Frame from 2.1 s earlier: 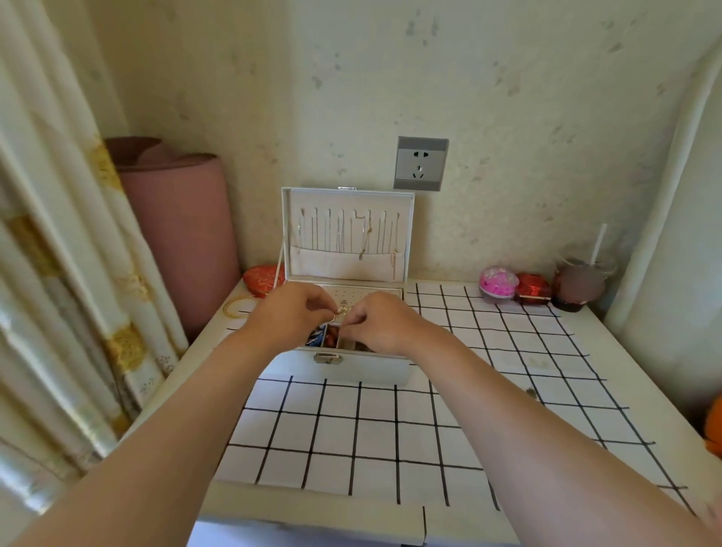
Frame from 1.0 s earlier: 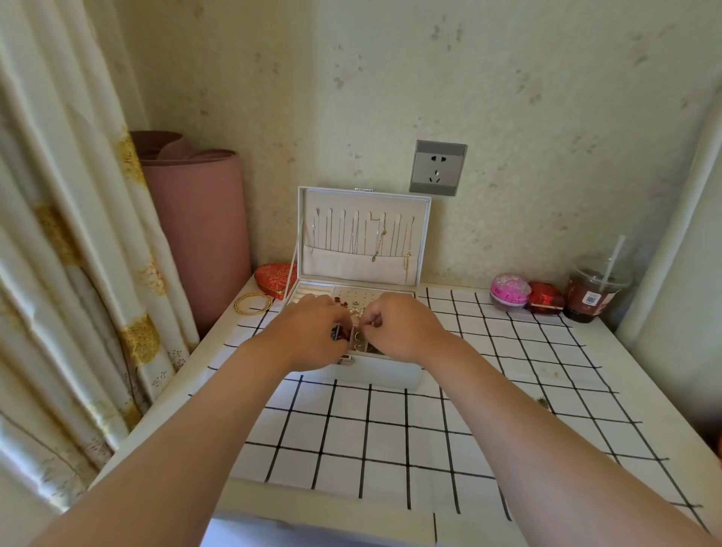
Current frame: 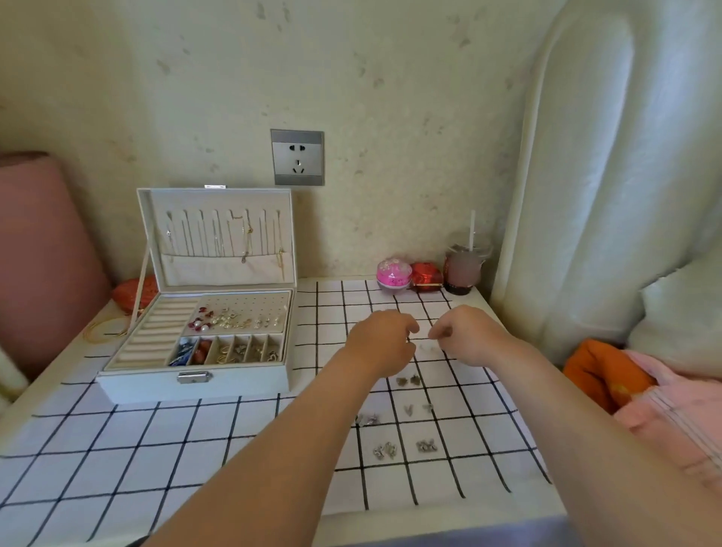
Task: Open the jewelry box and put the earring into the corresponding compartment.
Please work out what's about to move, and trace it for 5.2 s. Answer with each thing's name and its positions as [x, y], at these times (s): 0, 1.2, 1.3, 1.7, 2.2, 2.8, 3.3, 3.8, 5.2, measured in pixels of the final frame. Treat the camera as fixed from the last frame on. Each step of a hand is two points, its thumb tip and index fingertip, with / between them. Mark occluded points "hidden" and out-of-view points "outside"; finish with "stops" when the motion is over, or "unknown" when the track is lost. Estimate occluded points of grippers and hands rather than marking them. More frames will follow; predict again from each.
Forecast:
small clear stud earring: [430, 347] [333, 285] [318, 279] [281, 297] [277, 309] [278, 315] stops
small clear stud earring: [423, 347] [326, 289] [312, 285] [259, 281] [222, 270] [231, 275] [239, 277] [239, 276] [267, 322]
left hand: [413, 339]/[417, 324] [331, 291]/[335, 292] [316, 286]/[320, 285] [265, 280]/[263, 278] [223, 268]/[230, 262] [235, 276]/[238, 268] [245, 277]/[244, 270] [245, 278]/[244, 272] [249, 312]/[262, 304]
right hand: [447, 337]/[428, 337] [333, 287]/[330, 284] [319, 280]/[318, 274] [280, 298]/[280, 301] [283, 300]/[280, 308] [282, 306]/[280, 313] [285, 304]/[288, 314] [279, 294]/[278, 302] [271, 309]/[269, 313]

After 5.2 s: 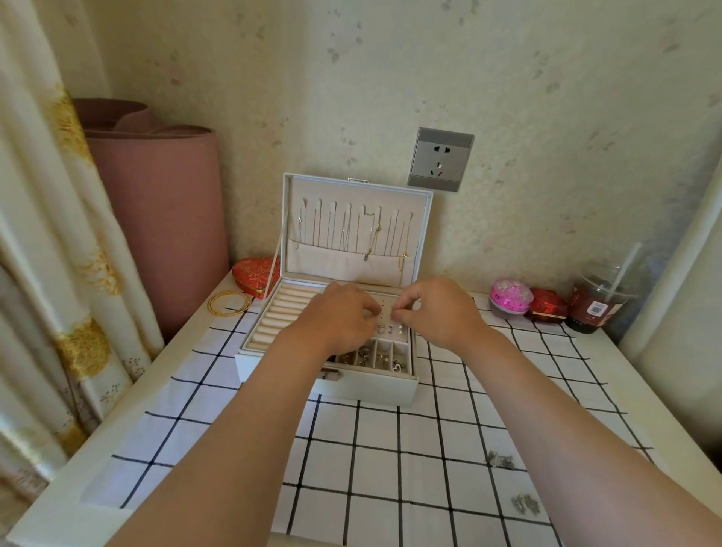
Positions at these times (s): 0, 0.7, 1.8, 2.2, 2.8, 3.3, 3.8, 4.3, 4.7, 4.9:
silver cluster earring: [507, 461] [507, 461] [487, 432] [490, 385] [414, 292] [347, 256] [326, 238] [318, 243] [332, 282] [329, 286]
silver cluster earring: [493, 458] [493, 458] [478, 429] [480, 382] [408, 293] [343, 259] [323, 238] [315, 243] [312, 257] [313, 260]
left hand: [371, 314]/[381, 306] [392, 312]/[397, 302] [487, 434]/[486, 432] [486, 387]/[491, 380] [420, 293]/[416, 295] [343, 256]/[345, 249] [318, 235]/[321, 239] [312, 238]/[313, 241] [309, 253]/[308, 256] [310, 255]/[310, 258]
right hand: [393, 314]/[392, 318] [418, 307]/[413, 312] [496, 456]/[493, 441] [494, 392]/[496, 388] [412, 292]/[413, 285] [345, 259]/[345, 258] [327, 244]/[324, 238] [318, 248]/[317, 236] [331, 282]/[326, 281] [330, 286]/[326, 285]

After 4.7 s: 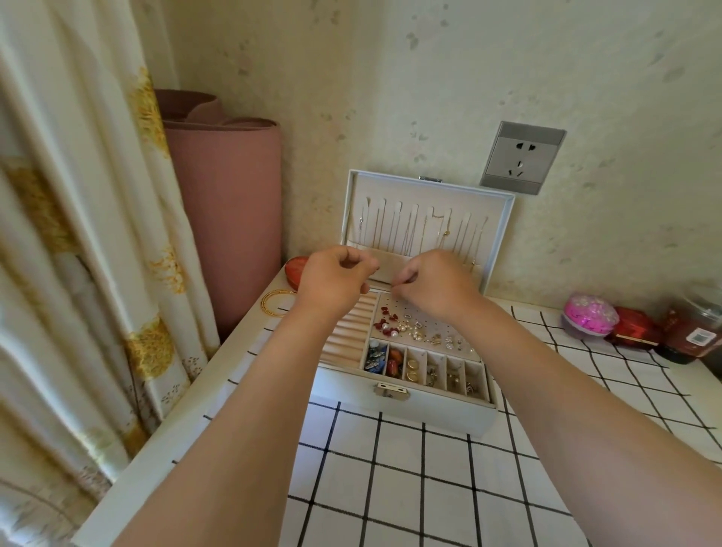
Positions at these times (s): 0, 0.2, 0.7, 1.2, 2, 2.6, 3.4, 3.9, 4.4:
silver cluster earring: [376, 262] [376, 265] [379, 267] [378, 272] [379, 271] [387, 259] [392, 301] hidden hidden
left hand: [374, 257]/[373, 261] [375, 259]/[375, 263] [376, 261]/[376, 265] [377, 268]/[375, 272] [378, 268]/[377, 272] [378, 257]/[388, 260] [377, 300]/[397, 288] [397, 297]/[402, 278] [573, 396]/[575, 395]
right hand: [392, 289]/[387, 288] [390, 292]/[386, 292] [392, 292]/[388, 295] [390, 293]/[393, 296] [388, 292]/[382, 292] [391, 264]/[392, 257] [395, 306]/[387, 306] [427, 297]/[409, 299] [598, 408]/[575, 403]

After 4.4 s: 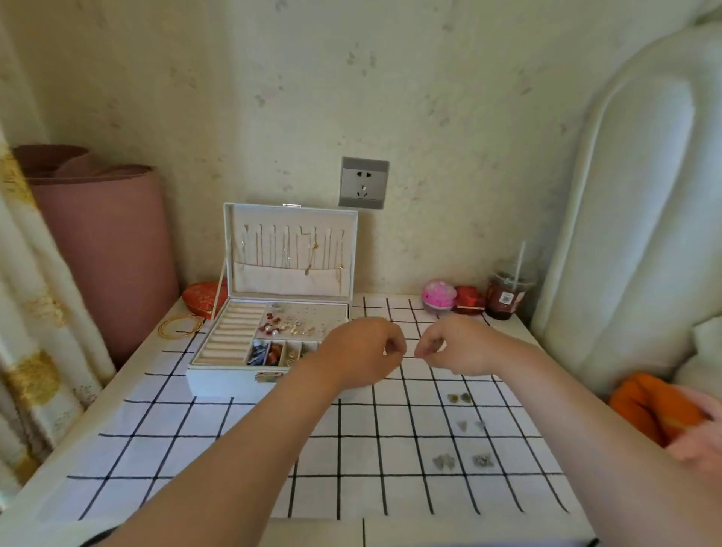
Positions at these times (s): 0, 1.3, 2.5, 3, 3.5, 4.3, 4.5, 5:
round gold earring: [466, 397] [401, 329] [306, 314] [315, 317] stops
round gold earring: [452, 398] [394, 331] [280, 279] [282, 280] [295, 278] [323, 314] [321, 318] [327, 323]
left hand: [400, 350]/[405, 350] [396, 330]/[393, 330] [279, 277]/[275, 279] [284, 278]/[278, 282] [292, 269]/[294, 276] [305, 308]/[314, 301] [309, 317]/[322, 313] [306, 320]/[323, 307]
right hand: [427, 358]/[412, 357] [394, 335]/[394, 329] [304, 315]/[305, 313] [314, 316]/[315, 316] [296, 290]/[294, 279] [325, 320]/[324, 320] [322, 322]/[322, 320] [336, 307]/[336, 316]

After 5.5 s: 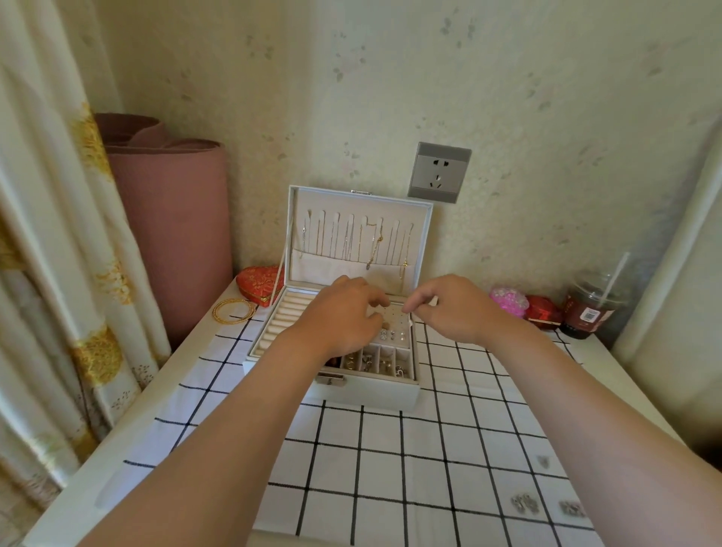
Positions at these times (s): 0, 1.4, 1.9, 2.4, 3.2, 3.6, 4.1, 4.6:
silver wing-shaped earring: [531, 503] [500, 440] [433, 328] [370, 272] [362, 298] [347, 299] stops
silver wing-shaped earring: [519, 503] [497, 441] [430, 334] [364, 278] [336, 264] [335, 266] [338, 266] [340, 262]
left hand: [381, 313]/[391, 299] [502, 449]/[493, 437] [435, 334]/[432, 340] [367, 276]/[374, 285] [335, 259]/[334, 268] [334, 259]/[331, 271] [340, 260]/[342, 268] [336, 257]/[345, 263]
right hand: [415, 306]/[402, 316] [515, 452]/[512, 454] [424, 338]/[426, 331] [372, 282]/[369, 271] [361, 298]/[360, 298] [347, 295]/[346, 299] [337, 277]/[333, 264] [343, 263]/[343, 257]

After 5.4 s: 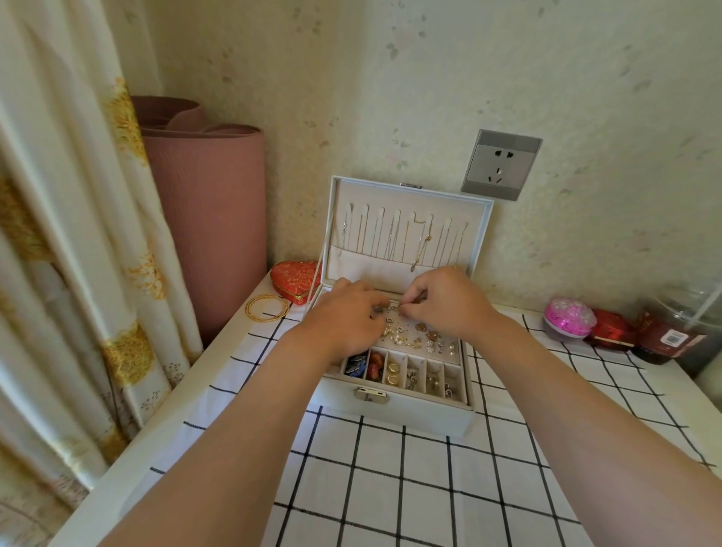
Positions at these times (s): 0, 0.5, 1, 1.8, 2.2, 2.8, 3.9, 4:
small silver earring: [663, 528] [663, 528] [663, 528] [663, 528] [664, 527] [604, 418] [415, 280] [419, 289]
small silver earring: [637, 525] [637, 525] [637, 525] [637, 525] [637, 521] [604, 426] [407, 274] [403, 271]
left hand: [382, 311]/[390, 295] [382, 312]/[394, 298] [381, 317]/[396, 299] [582, 449]/[585, 439] [647, 529]/[638, 501] [606, 430]/[603, 428] [404, 268]/[404, 271] [399, 264]/[398, 270]
right hand: [401, 309]/[401, 311] [404, 313]/[394, 310] [402, 317]/[394, 313] [605, 458]/[586, 448] [663, 538]/[653, 517] [606, 429]/[597, 418] [415, 280]/[415, 278] [416, 290]/[415, 290]

